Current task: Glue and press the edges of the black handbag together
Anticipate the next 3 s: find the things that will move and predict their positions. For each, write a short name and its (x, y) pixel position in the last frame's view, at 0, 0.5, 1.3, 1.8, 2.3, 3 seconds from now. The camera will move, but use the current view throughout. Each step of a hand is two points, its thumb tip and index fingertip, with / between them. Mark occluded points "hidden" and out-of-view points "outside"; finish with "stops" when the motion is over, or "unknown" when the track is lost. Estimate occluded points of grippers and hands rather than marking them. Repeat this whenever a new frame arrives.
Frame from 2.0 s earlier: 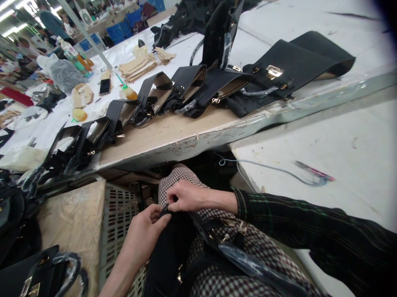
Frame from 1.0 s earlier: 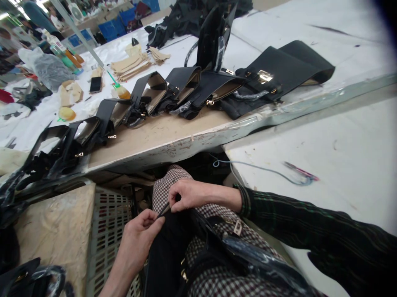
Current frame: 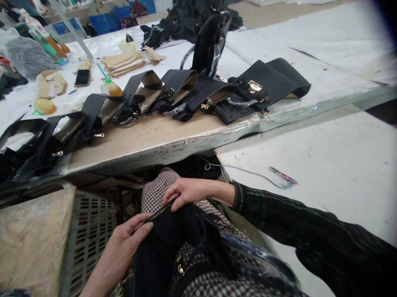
black handbag with gold hardware: (174, 246) (173, 250) (168, 259) (178, 243) (185, 240) (183, 246)
left hand: (156, 223)/(157, 215) (157, 223)/(161, 214) (162, 224)/(161, 224) (161, 213)/(163, 214) (164, 218)/(170, 211) (164, 214)/(165, 220)
right hand: (174, 212)/(163, 208) (174, 214)/(163, 212) (159, 221)/(157, 219) (178, 216)/(167, 205) (182, 214)/(169, 212) (170, 213)/(168, 216)

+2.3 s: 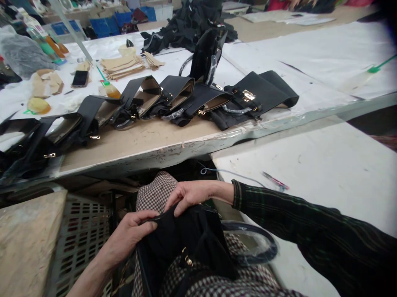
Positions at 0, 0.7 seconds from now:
left hand: (160, 224)/(166, 216) (160, 219)/(160, 226)
right hand: (178, 219)/(165, 217) (166, 219)/(164, 221)

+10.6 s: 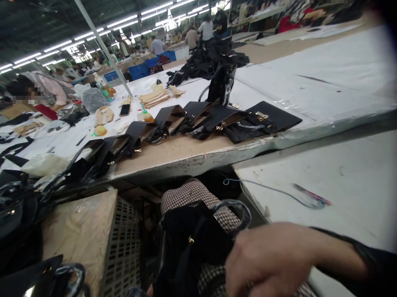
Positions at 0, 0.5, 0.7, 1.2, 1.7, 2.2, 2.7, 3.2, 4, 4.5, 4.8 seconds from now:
black handbag with gold hardware: hidden (161, 283) (155, 292) (162, 285) (168, 284) (169, 281) (167, 282) (168, 283) (172, 281) stops
right hand: outside (156, 246)/(154, 243) (147, 243)/(151, 242) (154, 243)/(159, 240) (169, 249)/(171, 245) (159, 238)/(166, 235) (159, 235)/(164, 232) (158, 237)/(161, 235) (173, 241)/(178, 236) (166, 240)/(169, 238) (163, 235)/(168, 234)

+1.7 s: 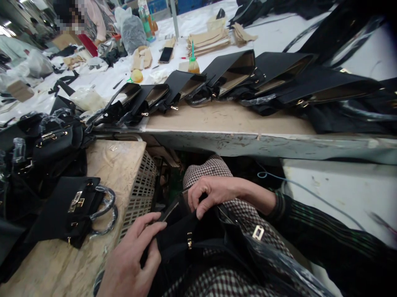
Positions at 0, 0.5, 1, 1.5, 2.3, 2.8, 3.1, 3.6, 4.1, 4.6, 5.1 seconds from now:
black handbag with gold hardware: (192, 249) (191, 244) (188, 243) (188, 243) (196, 248) (193, 246) (193, 246) (189, 247) (188, 253) (190, 248) (198, 241)
left hand: (155, 240)/(165, 227) (161, 233)/(164, 223) (159, 231)/(154, 234) (159, 231)/(152, 234) (162, 237)/(152, 238) (162, 235)/(153, 230) (164, 234)/(159, 227) (164, 224)/(161, 222) (169, 216)/(171, 226) (181, 208)/(181, 220) (182, 208)/(181, 221)
right hand: (199, 221)/(199, 216) (186, 204)/(192, 202) (184, 199)/(189, 199) (184, 201)/(186, 200) (204, 214)/(210, 212) (193, 209)/(196, 208) (190, 202)/(195, 203) (186, 200)/(190, 201) (189, 204)/(191, 205) (191, 205)/(193, 205) (201, 198)/(201, 200)

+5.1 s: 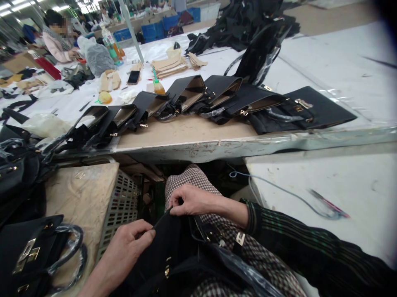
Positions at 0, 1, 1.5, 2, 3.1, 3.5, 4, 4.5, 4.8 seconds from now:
black handbag with gold hardware: (174, 260) (175, 260) (170, 265) (176, 260) (195, 260) (198, 248) (198, 238) (198, 237) (202, 238)
left hand: (155, 228)/(155, 242) (147, 257)/(144, 257) (146, 263)/(144, 264) (151, 246)/(145, 260) (167, 237)/(182, 218) (174, 232)/(180, 213) (180, 216)/(172, 223) (179, 217)/(172, 224) (182, 232)/(177, 237)
right hand: (174, 212)/(174, 213) (176, 208)/(181, 207) (175, 208)/(174, 208) (177, 208)/(177, 209) (240, 239)/(216, 208) (232, 217)/(219, 211) (223, 216)/(213, 212) (218, 212)/(212, 210) (220, 216)/(212, 201)

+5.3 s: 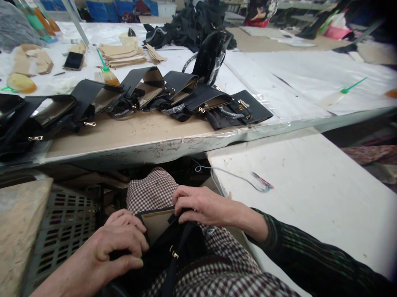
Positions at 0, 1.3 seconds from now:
left hand: (144, 262)/(136, 267) (149, 213)/(142, 222)
right hand: (180, 222)/(177, 218) (173, 205)/(170, 206)

